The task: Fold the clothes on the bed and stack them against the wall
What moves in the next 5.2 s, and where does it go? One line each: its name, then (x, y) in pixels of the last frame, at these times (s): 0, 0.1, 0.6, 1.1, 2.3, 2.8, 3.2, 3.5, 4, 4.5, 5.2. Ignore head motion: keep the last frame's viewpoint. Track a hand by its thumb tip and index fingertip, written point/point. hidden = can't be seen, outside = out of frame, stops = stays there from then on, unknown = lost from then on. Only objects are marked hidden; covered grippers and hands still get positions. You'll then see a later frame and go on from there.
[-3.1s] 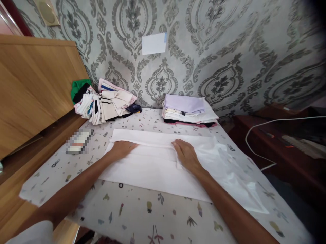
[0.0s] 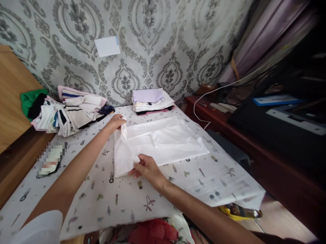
white garment: (155, 144) (155, 143) (157, 144) (158, 144) (158, 142) (158, 142) (157, 142) (157, 142) (143, 147) stops
left hand: (127, 123)/(124, 120) (132, 125)/(130, 122) (133, 124)/(131, 121) (139, 123)/(137, 124) (130, 127)/(132, 121) (119, 128)/(121, 124) (121, 129)/(119, 129) (122, 129)/(121, 127) (108, 135)/(106, 133) (123, 130)/(126, 128) (125, 130)/(127, 129)
right hand: (130, 164)/(134, 165) (135, 164)/(140, 165) (135, 155)/(138, 156) (150, 159)/(148, 150) (135, 150)/(136, 140) (130, 148)/(131, 142) (130, 171)/(127, 169) (131, 169)/(127, 168) (113, 181)/(112, 179) (134, 163)/(139, 162) (136, 162)/(134, 159)

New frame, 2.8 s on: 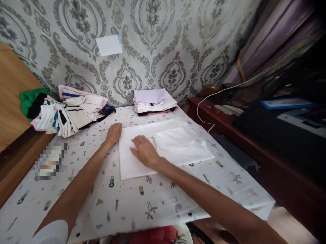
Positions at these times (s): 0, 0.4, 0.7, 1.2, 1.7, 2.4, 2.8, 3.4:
white garment: (160, 146) (159, 145) (159, 145) (145, 150) (147, 151) (147, 151) (147, 150) (149, 148)
left hand: (120, 129)/(122, 125) (122, 130)/(119, 130) (123, 130)/(121, 128) (108, 136)/(107, 134) (124, 132)/(127, 129) (126, 131)/(128, 131) (127, 133)/(132, 132) (133, 129)/(137, 130)
right hand: (131, 150)/(132, 144) (130, 175)/(127, 172) (131, 173)/(128, 172) (112, 186)/(111, 183) (135, 166)/(140, 166) (137, 166)/(135, 163) (138, 165)/(134, 160) (148, 162)/(141, 153)

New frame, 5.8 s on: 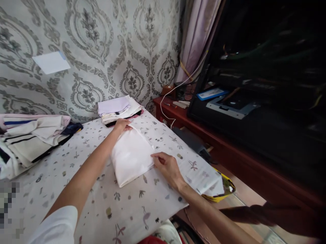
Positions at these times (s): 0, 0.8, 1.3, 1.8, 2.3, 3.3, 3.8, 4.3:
white garment: (132, 156) (135, 152) (135, 152) (135, 152) (135, 152) (119, 163) (114, 101) (114, 106)
left hand: (135, 122)/(132, 121) (130, 147)/(136, 139) (138, 127)/(140, 123) (122, 136)/(124, 131) (101, 149)/(100, 151) (95, 174)/(97, 164) (95, 105)/(90, 100) unknown
right hand: (154, 157)/(149, 157) (118, 179)/(123, 157) (118, 178)/(122, 158) (130, 167)/(134, 150) (133, 139)/(135, 132) (124, 139)/(124, 138) (127, 93)/(128, 92) (114, 101)/(115, 98)

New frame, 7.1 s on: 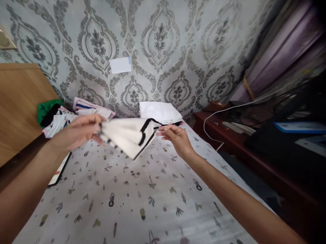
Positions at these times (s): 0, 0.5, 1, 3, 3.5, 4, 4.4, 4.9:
cream sleeveless top with black stripes: (130, 134) (135, 162) (128, 166) (138, 156) (140, 155) (136, 174) (138, 179) (138, 179)
left hand: (103, 127)/(100, 130) (140, 173)/(142, 170) unknown
right hand: (163, 127)/(163, 131) (148, 168)/(149, 168) (165, 166)/(166, 168) (169, 138)/(168, 135) (181, 173)/(183, 175) (203, 210)/(201, 214) (189, 205)/(191, 206) (155, 145)/(152, 142)

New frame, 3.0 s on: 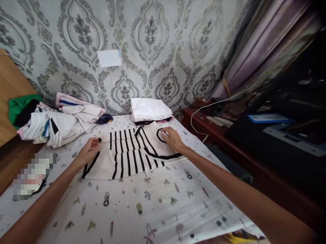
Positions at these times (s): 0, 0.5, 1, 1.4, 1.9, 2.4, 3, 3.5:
cream sleeveless top with black stripes: (131, 153) (133, 151) (130, 171) (132, 176) stops
left hand: (101, 145)/(98, 140) (96, 171)/(97, 164) (63, 233)/(81, 212) (97, 216)/(97, 216) (116, 148)/(117, 143) (113, 145)/(115, 139) (109, 132)/(108, 130) (114, 135)/(116, 130)
right hand: (161, 133)/(159, 131) (174, 165)/(176, 167) (194, 196)/(192, 200) (183, 193)/(184, 195) (148, 141)/(144, 139) (147, 141)/(143, 135) (135, 129)/(134, 128) (134, 127)/(132, 125)

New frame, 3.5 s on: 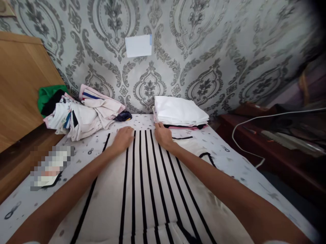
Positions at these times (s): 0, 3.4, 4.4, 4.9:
cream sleeveless top with black stripes: (150, 186) (148, 176) (149, 178) (153, 179)
right hand: (156, 130)/(153, 127) (255, 222)/(245, 200) (163, 179)/(163, 180) (145, 201)/(136, 184)

